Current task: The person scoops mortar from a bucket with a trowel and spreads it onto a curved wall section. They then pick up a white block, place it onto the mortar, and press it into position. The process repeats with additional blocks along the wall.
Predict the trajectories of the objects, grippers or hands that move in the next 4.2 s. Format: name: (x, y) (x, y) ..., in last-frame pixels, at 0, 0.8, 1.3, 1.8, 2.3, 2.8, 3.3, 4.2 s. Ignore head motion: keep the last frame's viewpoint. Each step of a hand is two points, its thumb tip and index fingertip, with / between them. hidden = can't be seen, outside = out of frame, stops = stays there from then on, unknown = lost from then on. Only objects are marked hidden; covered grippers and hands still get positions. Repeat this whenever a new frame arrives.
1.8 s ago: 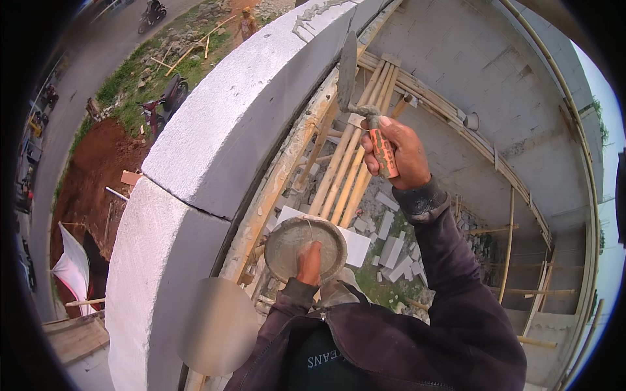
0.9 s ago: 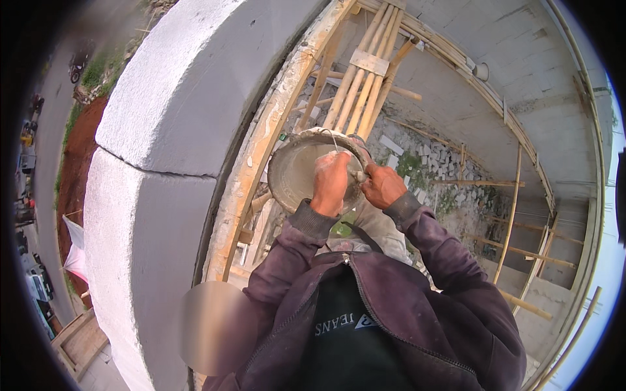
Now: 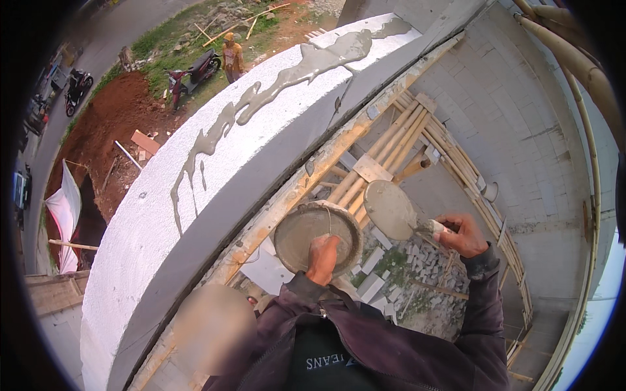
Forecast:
mortar trowel with orange handle: (409, 221) (259, 88) (411, 184) (342, 221) (362, 239) (396, 217) (449, 5) (361, 228)
mortar bucket with wire handle: (318, 240) (306, 244) (309, 242) (327, 226) (334, 220) (327, 221) (325, 230) (350, 209)
left hand: (335, 238)/(337, 247) (338, 229)/(341, 241) (345, 225)/(347, 236) (357, 225)/(360, 234) (352, 216)/(354, 227) (341, 217)/(340, 224) (339, 228)/(342, 229) (371, 219)/(369, 231)
right hand: (435, 237)/(433, 229) (286, 114)/(260, 86) (424, 211)/(429, 201) (348, 242)/(350, 232) (378, 248)/(382, 239) (427, 225)/(429, 214) (477, 16)/(474, 24) (382, 230)/(385, 224)

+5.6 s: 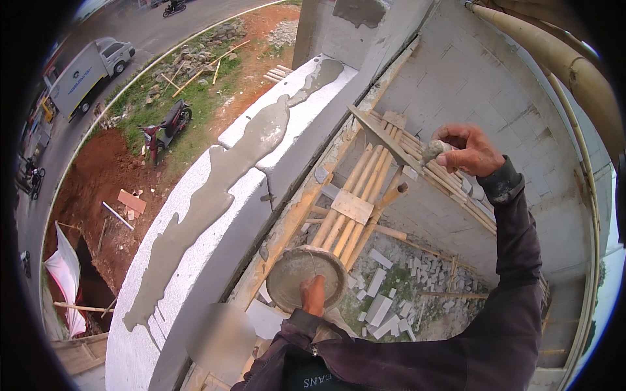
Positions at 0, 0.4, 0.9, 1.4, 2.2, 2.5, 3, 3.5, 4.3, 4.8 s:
mortar trowel with orange handle: (406, 149) (381, 46) (372, 266) (333, 258) stops
mortar bucket with wire handle: (306, 280) (304, 286) (314, 277) (322, 260) (329, 244) (329, 244) (326, 250) stops
white aerated concrete block: (265, 319) (265, 319) (265, 319) (265, 319) (265, 319) (265, 319) (265, 319) (286, 323) (254, 329) (254, 341)
left hand: (321, 277)/(325, 279) (318, 284)/(322, 287) (323, 284)/(322, 290) (323, 262)/(322, 266) (336, 252)/(332, 255) (337, 250)/(332, 252) (262, 271)/(258, 270) (238, 303)/(244, 308) (206, 328)/(203, 330) (207, 344)/(214, 347)
right hand: (441, 161)/(435, 148) (409, 48)/(406, 56) (397, 254)/(394, 248) (333, 338)/(334, 335) (313, 366)/(312, 367) (319, 357)/(317, 358) (331, 352)/(334, 355) (336, 340)/(327, 337) (306, 305)/(301, 304) (339, 331)/(342, 327)

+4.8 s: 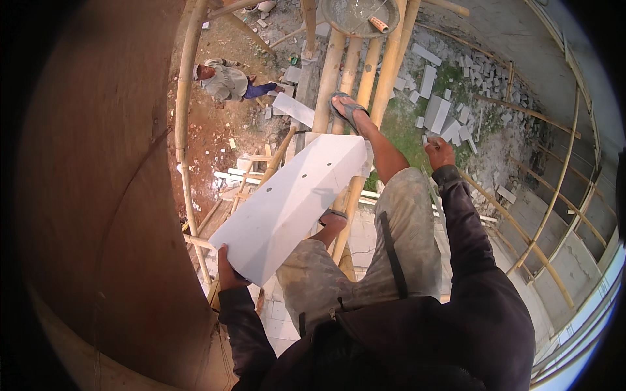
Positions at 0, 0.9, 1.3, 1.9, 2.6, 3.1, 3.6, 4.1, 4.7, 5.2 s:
white aerated concrete block: (291, 205) (303, 199) (302, 197) (321, 245) hidden hidden hidden hidden hidden hidden
left hand: (223, 246)/(239, 242) (279, 256)/(245, 243) (303, 235)/(291, 216) (295, 333)/(272, 312) outside unknown
right hand: (420, 149)/(423, 141) (327, 205)/(298, 191) (323, 207)/(292, 191) (356, 220)/(302, 216) unknown

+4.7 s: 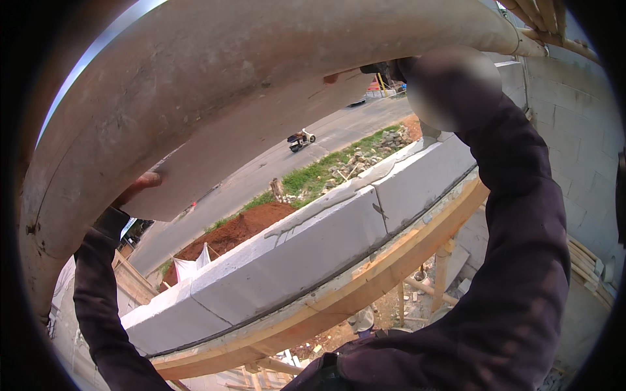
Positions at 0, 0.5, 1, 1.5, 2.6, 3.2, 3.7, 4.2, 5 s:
white aerated concrete block: (249, 137) (322, 160) (342, 165) (354, 161) (341, 159) (336, 164) (335, 167) (344, 151) (363, 180)
left hand: (157, 192)/(155, 149) (221, 179)/(214, 135) (254, 177)/(250, 130) (275, 175)/(268, 123) (285, 170)/(271, 123) (284, 163)/(279, 116) (269, 248)/(247, 238) (276, 248)/(262, 220) (256, 282)/(245, 270)
right hand: (361, 93)/(324, 67) (385, 112)/(346, 99) (389, 115)/(348, 103) (401, 118)/(361, 104) (400, 118)/(365, 105) (401, 113)/(365, 97) (402, 112)/(366, 100) (390, 91)/(379, 71) (442, 76)/(441, 74)

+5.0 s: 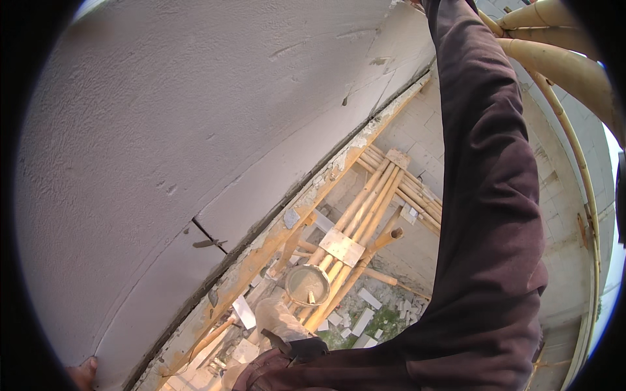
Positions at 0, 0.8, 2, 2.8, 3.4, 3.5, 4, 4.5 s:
white aerated concrete block: (186, 127) (144, 180) (119, 196) (56, 234) (53, 279) (57, 279) hidden hidden
hammer with wooden handle: hidden (409, 122) outside hidden hidden hidden hidden (387, 93)
left hand: (99, 357)/(78, 330) (115, 357)/(85, 320) (120, 356)/(97, 329) (117, 345)/(53, 288) (110, 325)/(50, 271) (111, 321)/(49, 268) unknown
right hand: outside (392, 128)/(396, 136) outside unknown

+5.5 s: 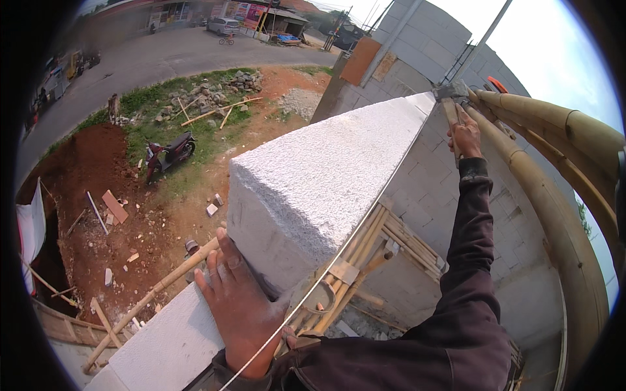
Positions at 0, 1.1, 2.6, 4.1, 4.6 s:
white aerated concrete block: (318, 191) (311, 195) (310, 201) (327, 212) (321, 189)
hammer with wooden handle: (451, 109) (432, 101) (424, 92) (264, 179) (455, 87)
left hand: (283, 293)/(218, 234) (279, 285)/(221, 229) (277, 278)/(222, 223) (286, 256)/(230, 203) (281, 280)/(222, 224)
right hand: (453, 123)/(455, 109) (440, 117)/(431, 97) (430, 96)/(428, 91) (365, 190)/(321, 148) (460, 103)/(459, 87)

